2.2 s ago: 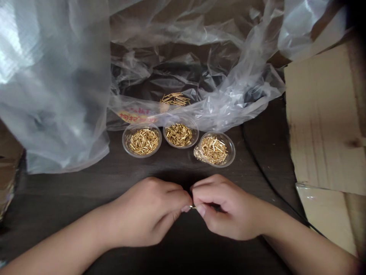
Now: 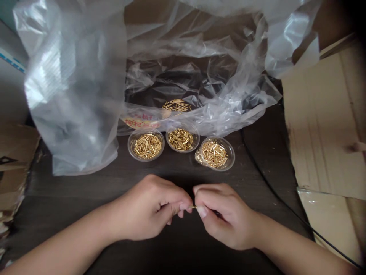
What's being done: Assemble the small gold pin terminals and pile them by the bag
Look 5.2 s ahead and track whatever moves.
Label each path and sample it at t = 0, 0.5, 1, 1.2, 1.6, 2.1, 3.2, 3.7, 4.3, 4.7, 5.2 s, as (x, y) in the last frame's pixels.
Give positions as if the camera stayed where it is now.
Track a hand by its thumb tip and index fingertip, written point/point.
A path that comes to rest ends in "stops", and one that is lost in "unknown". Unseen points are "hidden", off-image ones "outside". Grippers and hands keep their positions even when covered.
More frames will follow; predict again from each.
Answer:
small gold pin terminal: (193, 207) (204, 200) (201, 196) (200, 196) (197, 198) (191, 210) hidden hidden (186, 201) (188, 199) (195, 209)
small gold pin sleeve: hidden hidden hidden hidden hidden hidden hidden hidden hidden (194, 200) (200, 210)
left hand: (186, 204)/(188, 219) (183, 196)/(188, 208) (187, 199)/(191, 206) (188, 202)/(191, 207) (187, 204)/(188, 209) (188, 216)/(195, 213) (187, 198)/(188, 198) (192, 202)/(184, 208) (189, 207)/(186, 213) (189, 203)/(185, 212) (194, 210)/(191, 219)
right hand: (202, 209)/(211, 219) (211, 206)/(221, 218) (206, 198)/(213, 211) (206, 198)/(210, 210) (206, 200)/(211, 212) (198, 217)/(208, 234) (151, 142)/(149, 149) (144, 144)/(141, 146) (207, 207)/(194, 210) (201, 198)/(190, 197) (206, 213)/(204, 216)

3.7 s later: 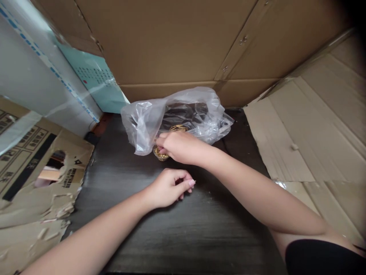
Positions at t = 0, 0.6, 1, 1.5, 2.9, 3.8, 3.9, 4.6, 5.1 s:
small gold pin terminal: hidden (192, 182) (193, 180) (197, 184) (198, 188) (196, 187) stops
small gold pin sleeve: hidden hidden (196, 178) (200, 182) (201, 189) (199, 187) (199, 188) (197, 186) hidden
right hand: (163, 149)/(161, 150) (202, 176)/(195, 173) (201, 179)/(193, 175) (202, 180)/(203, 187) (204, 188)/(208, 196) (203, 187)/(209, 194) (204, 188)/(208, 195) (202, 186)/(204, 195) (200, 184)/(198, 190)

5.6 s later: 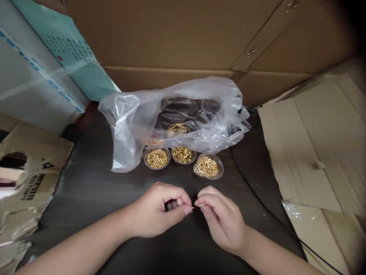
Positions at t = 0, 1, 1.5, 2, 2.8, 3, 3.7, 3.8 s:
left hand: (192, 209)/(189, 216) (188, 211)/(189, 221) (190, 209)/(188, 219) (191, 209)/(190, 213) (190, 202)/(186, 212) (189, 202)/(184, 214) (191, 204)/(187, 207) (190, 204)/(186, 209)
right hand: (202, 206)/(195, 209) (198, 212)/(197, 220) (195, 209)/(197, 219) (194, 214)/(195, 212) (199, 206)/(195, 209) (198, 206)/(193, 208) (197, 203)/(193, 203) (197, 203)/(193, 202)

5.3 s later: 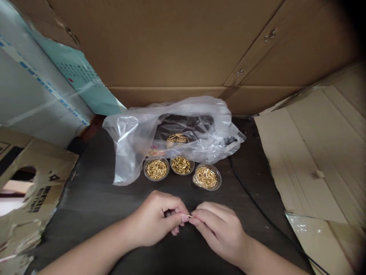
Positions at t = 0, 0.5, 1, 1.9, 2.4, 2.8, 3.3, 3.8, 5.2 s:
small gold pin terminal: (189, 216) (193, 218) (192, 217) (191, 217) (193, 216) (214, 193) (172, 131) hidden hidden
left hand: (189, 217)/(187, 226) (191, 220)/(188, 223) (192, 221)/(188, 221) (191, 220)/(187, 219) (192, 224)/(187, 219) (193, 218)/(186, 219) (192, 217)/(185, 221) (191, 215)/(186, 220) (188, 206)/(182, 212)
right hand: (194, 218)/(193, 224) (192, 221)/(193, 222) (196, 218)/(194, 221) (199, 216)/(193, 220) (200, 217)/(197, 219) (221, 197)/(219, 200) (175, 130)/(175, 132) (182, 136)/(178, 136) (187, 195)/(194, 201)

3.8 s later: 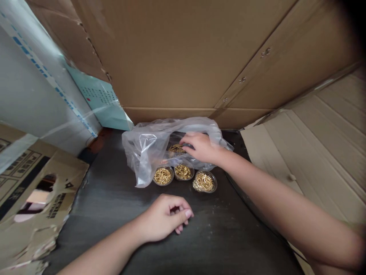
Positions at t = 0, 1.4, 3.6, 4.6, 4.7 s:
left hand: (196, 214)/(191, 220) (194, 204)/(187, 213) (194, 211)/(189, 219) stops
right hand: (184, 147)/(180, 146) (192, 195)/(198, 201) (234, 173)/(222, 177) (208, 186)/(205, 190) (207, 207)/(196, 204)

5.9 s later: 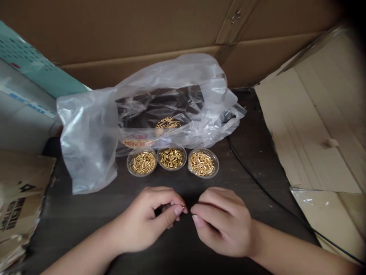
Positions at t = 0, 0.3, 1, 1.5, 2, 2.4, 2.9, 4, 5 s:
left hand: (184, 207)/(184, 220) (186, 207)/(182, 222) (184, 207)/(184, 221) (184, 209)/(183, 224) (184, 213)/(184, 225) (184, 213)/(185, 225) (179, 212)/(181, 224) (184, 213)/(184, 226) (189, 203)/(179, 227)
right hand: (196, 212)/(192, 217) (193, 208)/(181, 204) (196, 210)/(196, 222) (196, 211)/(201, 223) (195, 212)/(200, 223) (195, 211)/(200, 223) (196, 212)/(201, 221) (194, 212)/(201, 224) (198, 212)/(198, 228)

